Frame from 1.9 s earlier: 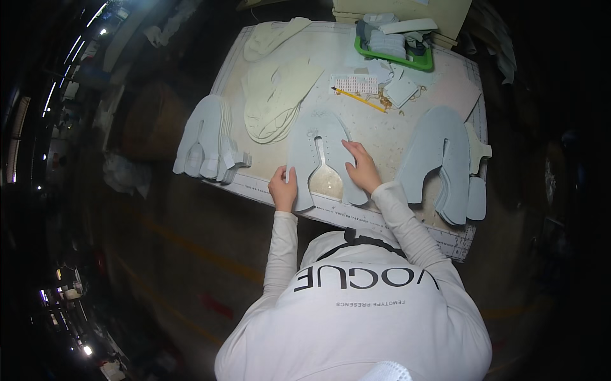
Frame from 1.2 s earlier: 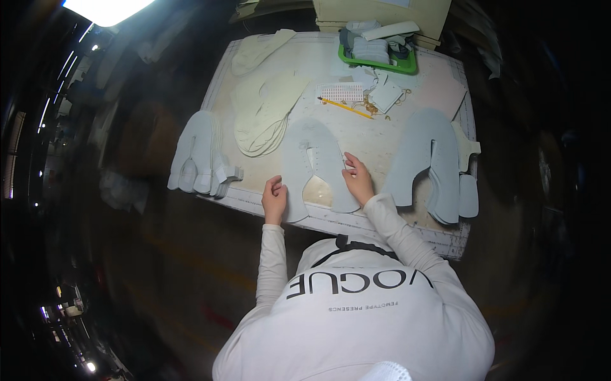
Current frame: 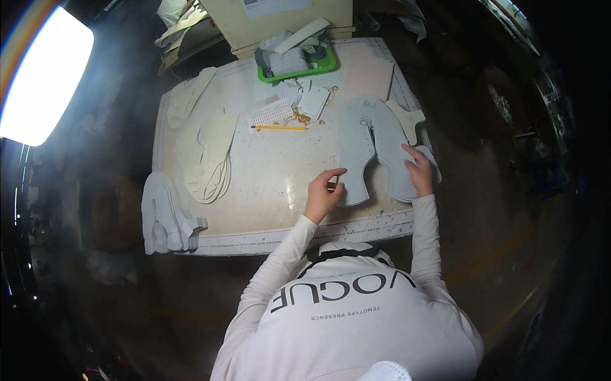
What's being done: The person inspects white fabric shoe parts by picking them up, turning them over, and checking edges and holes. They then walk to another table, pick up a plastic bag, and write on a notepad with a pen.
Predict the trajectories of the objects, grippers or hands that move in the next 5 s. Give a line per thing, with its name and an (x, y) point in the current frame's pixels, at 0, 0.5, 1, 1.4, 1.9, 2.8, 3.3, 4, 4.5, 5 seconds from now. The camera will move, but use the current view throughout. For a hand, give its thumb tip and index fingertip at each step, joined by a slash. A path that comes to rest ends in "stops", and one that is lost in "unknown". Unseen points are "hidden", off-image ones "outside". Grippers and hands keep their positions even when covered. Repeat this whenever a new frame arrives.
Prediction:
cream T-shaped perforated piece: hidden hidden hidden hidden hidden (264, 181) (242, 196) (277, 194) (269, 201) (295, 194)
cream T-shaped perforated piece: hidden hidden hidden hidden hidden (270, 167) (269, 175) (261, 184) (278, 144) (300, 190)
cream U-shaped shoe upper: (209, 157) (209, 157) (209, 157) (203, 146) (202, 149) (300, 197) stops
cream U-shaped shoe upper: hidden hidden hidden hidden (199, 155) (326, 203) stops
left hand: (340, 184)/(341, 169) (341, 205)/(339, 192) (227, 180)/(210, 163) (224, 178)/(211, 166) (172, 154)/(178, 145) (250, 187)/(245, 179) (250, 198)/(245, 192) (287, 202)/(283, 185) (281, 211)/(277, 192) (305, 212)/(300, 189)
right hand: (405, 163)/(403, 145) (374, 197)/(369, 192) (339, 184)/(333, 175) (336, 188)/(330, 182) (333, 192)/(327, 186) (295, 171)/(290, 166) (286, 174)/(281, 167) (274, 190)/(273, 182) (291, 144)/(290, 142) (310, 181)/(299, 165)

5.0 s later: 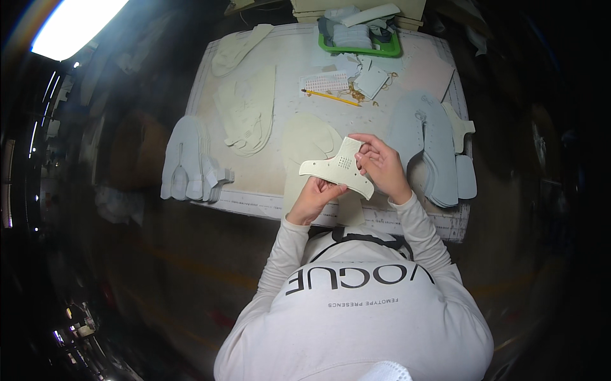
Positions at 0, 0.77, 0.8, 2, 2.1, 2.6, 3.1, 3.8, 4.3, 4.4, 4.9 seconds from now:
cream T-shaped perforated piece: (342, 166) (462, 120) (459, 122) (460, 128) stops
cream T-shaped perforated piece: (345, 164) (460, 121) (458, 123) hidden hidden hidden hidden hidden hidden hidden hidden
rounded shoe tongue piece: hidden (310, 157) (311, 157) (307, 178) (307, 175) (289, 182) (334, 162) (464, 176) (462, 172) hidden hidden
rounded shoe tongue piece: (318, 139) (318, 139) (318, 139) (318, 139) (318, 139) (309, 140) (332, 158) (465, 174) (463, 170) (464, 171) (467, 177)
cream U-shaped shoe upper: (299, 130) (299, 130) (299, 130) (299, 130) (299, 130) (299, 130) (299, 130) (299, 130) (299, 130) (299, 130) (312, 147)
left hand: (345, 188)/(344, 164) (307, 163)/(296, 146) (306, 163)/(295, 146) (302, 184)/(290, 169) (315, 188)/(301, 170) (290, 190)/(285, 179) (326, 159)/(327, 149) (351, 176)/(356, 171) (276, 165)/(278, 160) (266, 170)/(267, 166) (281, 174)/(280, 169)
right hand: (358, 157)/(351, 138) (471, 120)/(471, 118) (473, 121)/(473, 119) (390, 135)/(392, 121) (348, 146)/(347, 133) (322, 143)/(313, 134) (350, 161)/(345, 151) (473, 168)/(474, 163) (473, 168)/(477, 159) (458, 153)/(460, 144) (335, 148)/(340, 131)

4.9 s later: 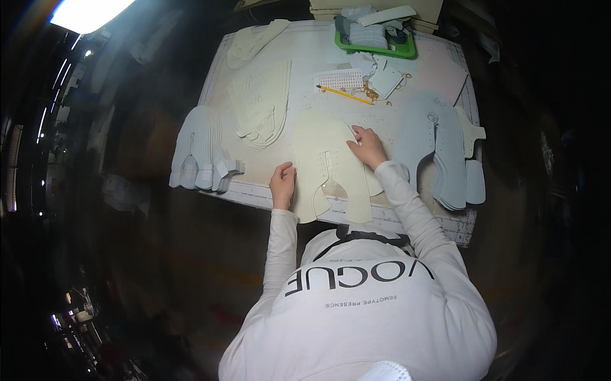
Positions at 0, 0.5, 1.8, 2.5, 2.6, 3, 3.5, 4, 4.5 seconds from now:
cream U-shaped shoe upper: (325, 143) (349, 115) (344, 139) (366, 171) (364, 174) (363, 180) (363, 179) (362, 178) (352, 154)
left hand: (291, 168)/(291, 164) (307, 172)/(299, 155) (326, 124)/(318, 122) (344, 139)/(362, 152) (343, 143)/(362, 157) (338, 148)/(356, 161) (334, 144)/(354, 160) (359, 139)/(352, 150) (332, 110)/(328, 130)
right hand: (347, 145)/(352, 128) (376, 101)/(370, 91) (368, 156)/(364, 151) (378, 147)/(361, 151) (379, 150)/(360, 158) (378, 154)/(358, 170) (379, 150)/(358, 173) (357, 155)/(360, 152) (346, 161)/(348, 158)

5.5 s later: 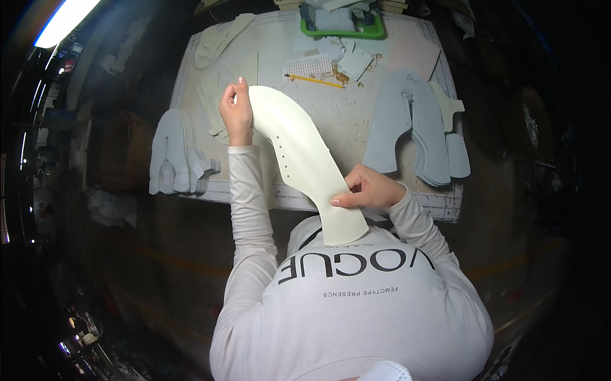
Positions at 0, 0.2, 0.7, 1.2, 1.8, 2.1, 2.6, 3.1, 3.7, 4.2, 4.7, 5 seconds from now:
cream U-shaped shoe upper: (291, 133) (287, 133) (303, 134) (352, 135) (340, 122) (339, 121) (341, 115) (345, 102) (314, 90) (305, 138) (303, 110) (303, 110)
cream U-shaped shoe upper: (278, 127) (278, 127) (278, 127) (278, 127) (278, 127) (278, 127) (278, 127) (278, 127) (288, 128) (226, 91) (321, 151) (326, 165)
left hand: (241, 78)/(244, 98) (236, 77)/(240, 96) (252, 94)/(253, 110) (315, 122)/(317, 106) (343, 140)/(343, 137) (344, 156)/(345, 153) (341, 180)/(343, 180) (330, 202)/(333, 203) (271, 129)/(265, 130) (219, 111)/(229, 114) (302, 138)/(311, 141) (297, 133)/(321, 144)
right hand: (335, 206)/(337, 208) (342, 217)/(342, 220) (371, 213)/(370, 221) (351, 118)/(348, 107) (349, 100)/(347, 102) (349, 74)/(353, 82) (357, 54)/(360, 60) (362, 41)/(366, 44) (326, 102)/(323, 94) (315, 105)/(312, 100) (334, 126)/(324, 123) (336, 133)/(319, 146)

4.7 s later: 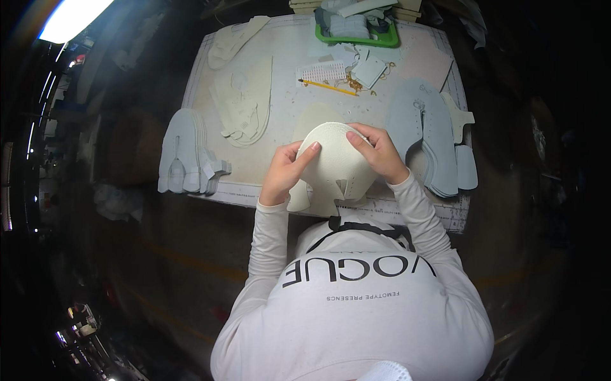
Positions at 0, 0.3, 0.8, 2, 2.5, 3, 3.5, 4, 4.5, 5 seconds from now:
cream U-shaped shoe upper: (334, 159) (339, 174) (335, 179) (332, 157) (311, 144) (304, 145) (312, 140) (327, 142) (337, 131) (344, 120)
left hand: (316, 145)/(324, 148) (311, 140)/(334, 152) (303, 146)/(327, 156) (305, 106)/(304, 127) (269, 90)/(272, 111) (254, 85)/(259, 103) (275, 105)/(278, 113) (330, 133)/(336, 124) (345, 146)/(345, 140) (346, 177)/(347, 174)
right hand: (348, 135)/(338, 131) (350, 142)/(332, 154) (350, 149)/(331, 168) (318, 146)/(327, 151) (324, 185)/(323, 178) (347, 223)/(353, 224) (382, 222)/(374, 228) (334, 126)/(330, 115) (345, 93)/(349, 97) (358, 46)/(365, 61)

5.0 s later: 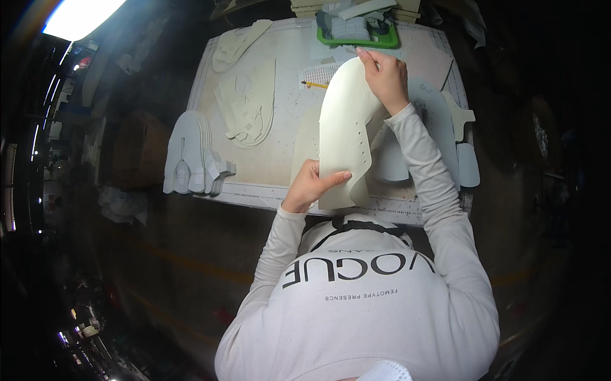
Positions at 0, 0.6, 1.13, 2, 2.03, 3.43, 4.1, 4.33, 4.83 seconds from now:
cream U-shaped shoe upper: (307, 143) (307, 143) (307, 143) (343, 131) (344, 130) (305, 123) (297, 125) (299, 124) (400, 77)
cream U-shaped shoe upper: (346, 119) (355, 95) (357, 106) (348, 135) (349, 135) (320, 176) (299, 128) (301, 127) (400, 81)
left hand: (348, 175)/(350, 172) (344, 201)/(348, 199) (299, 173)/(291, 170) (350, 168)/(345, 149) (351, 169)/(347, 150) (283, 161)/(275, 159) (268, 173)/(261, 166) (283, 169)/(278, 156) (386, 162)/(393, 136)
right hand: (357, 47)/(365, 61) (367, 22)/(367, 18) (367, 85)/(357, 73) (344, 135)/(338, 135) (344, 137)/(339, 136) (336, 162)/(331, 136) (327, 163)/(328, 142) (323, 161)/(315, 145) (445, 131)/(439, 107)

